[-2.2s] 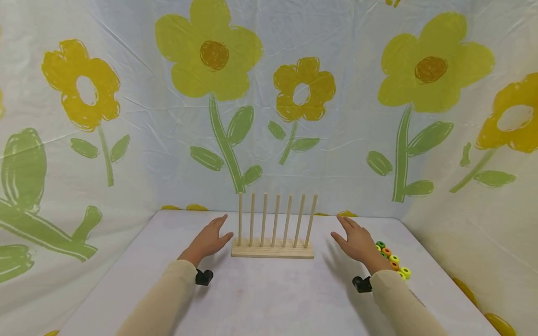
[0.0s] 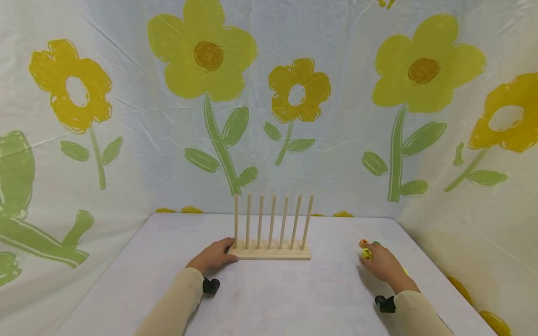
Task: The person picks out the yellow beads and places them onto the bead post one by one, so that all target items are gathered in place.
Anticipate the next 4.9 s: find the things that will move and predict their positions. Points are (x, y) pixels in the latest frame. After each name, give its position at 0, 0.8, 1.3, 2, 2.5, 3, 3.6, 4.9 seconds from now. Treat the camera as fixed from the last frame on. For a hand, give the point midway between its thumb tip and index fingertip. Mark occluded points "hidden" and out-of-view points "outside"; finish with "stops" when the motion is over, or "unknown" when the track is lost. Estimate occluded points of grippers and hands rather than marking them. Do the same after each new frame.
yellow bead: (368, 256) (369, 257) (367, 255) (357, 249) (342, 238) (329, 224) (308, 211) (271, 192)
right hand: (364, 253) (370, 262) (369, 260) (356, 251) (341, 240) (329, 227) (308, 213) (270, 192)

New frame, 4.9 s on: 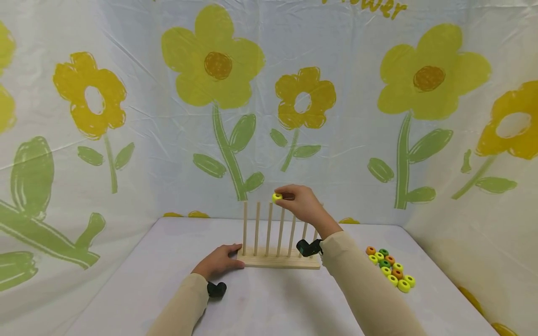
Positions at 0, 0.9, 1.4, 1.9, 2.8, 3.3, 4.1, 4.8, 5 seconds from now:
yellow bead: (277, 197) (258, 196) (250, 196) (247, 196) (246, 198) (244, 252) stops
right hand: (276, 197) (257, 196) (249, 196) (245, 197) (244, 199) (244, 200) (273, 201) (304, 212) (311, 215)

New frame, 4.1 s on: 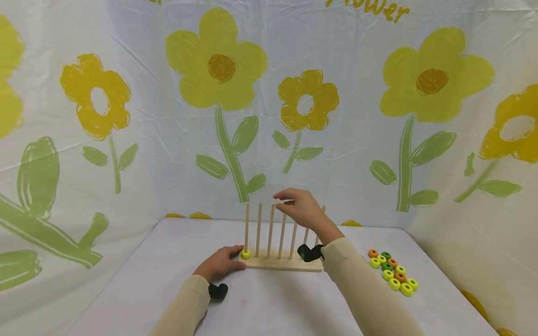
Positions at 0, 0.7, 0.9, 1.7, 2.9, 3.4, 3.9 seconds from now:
right hand: (275, 203) (306, 214) (314, 217) (334, 230) (361, 250) (370, 257) (373, 260)

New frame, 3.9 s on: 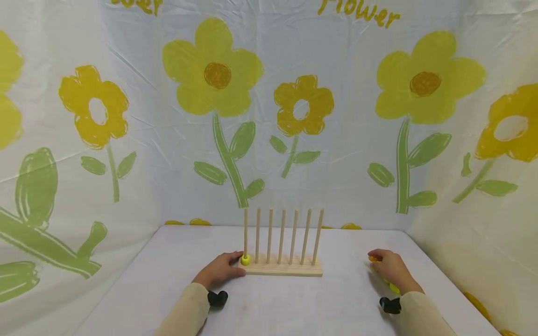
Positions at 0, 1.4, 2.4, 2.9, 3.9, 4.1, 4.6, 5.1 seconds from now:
yellow bead: hidden (367, 265) (345, 249) (336, 247) (316, 239) (312, 236) (300, 230) (289, 223)
right hand: (374, 263) (373, 265) (345, 253) (335, 250) (316, 241) (311, 238) (300, 233) (290, 225)

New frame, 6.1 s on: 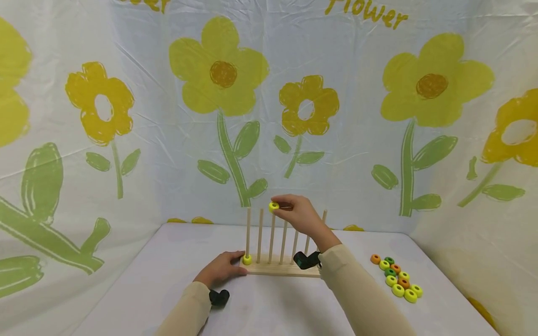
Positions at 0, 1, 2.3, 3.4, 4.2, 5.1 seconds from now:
yellow bead: (274, 206) (256, 203) (248, 205) (247, 255) stops
right hand: (272, 207) (255, 204) (247, 205) (255, 205) (280, 210) (319, 212)

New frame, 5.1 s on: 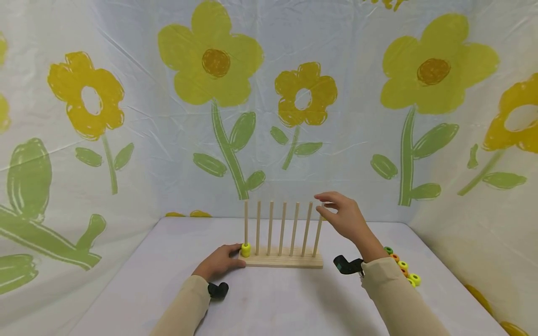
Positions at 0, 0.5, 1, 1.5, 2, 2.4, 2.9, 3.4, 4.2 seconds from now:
right hand: (317, 204) (333, 208) (345, 216) (355, 224) (362, 232) (368, 237) (374, 247) (377, 252) (380, 256)

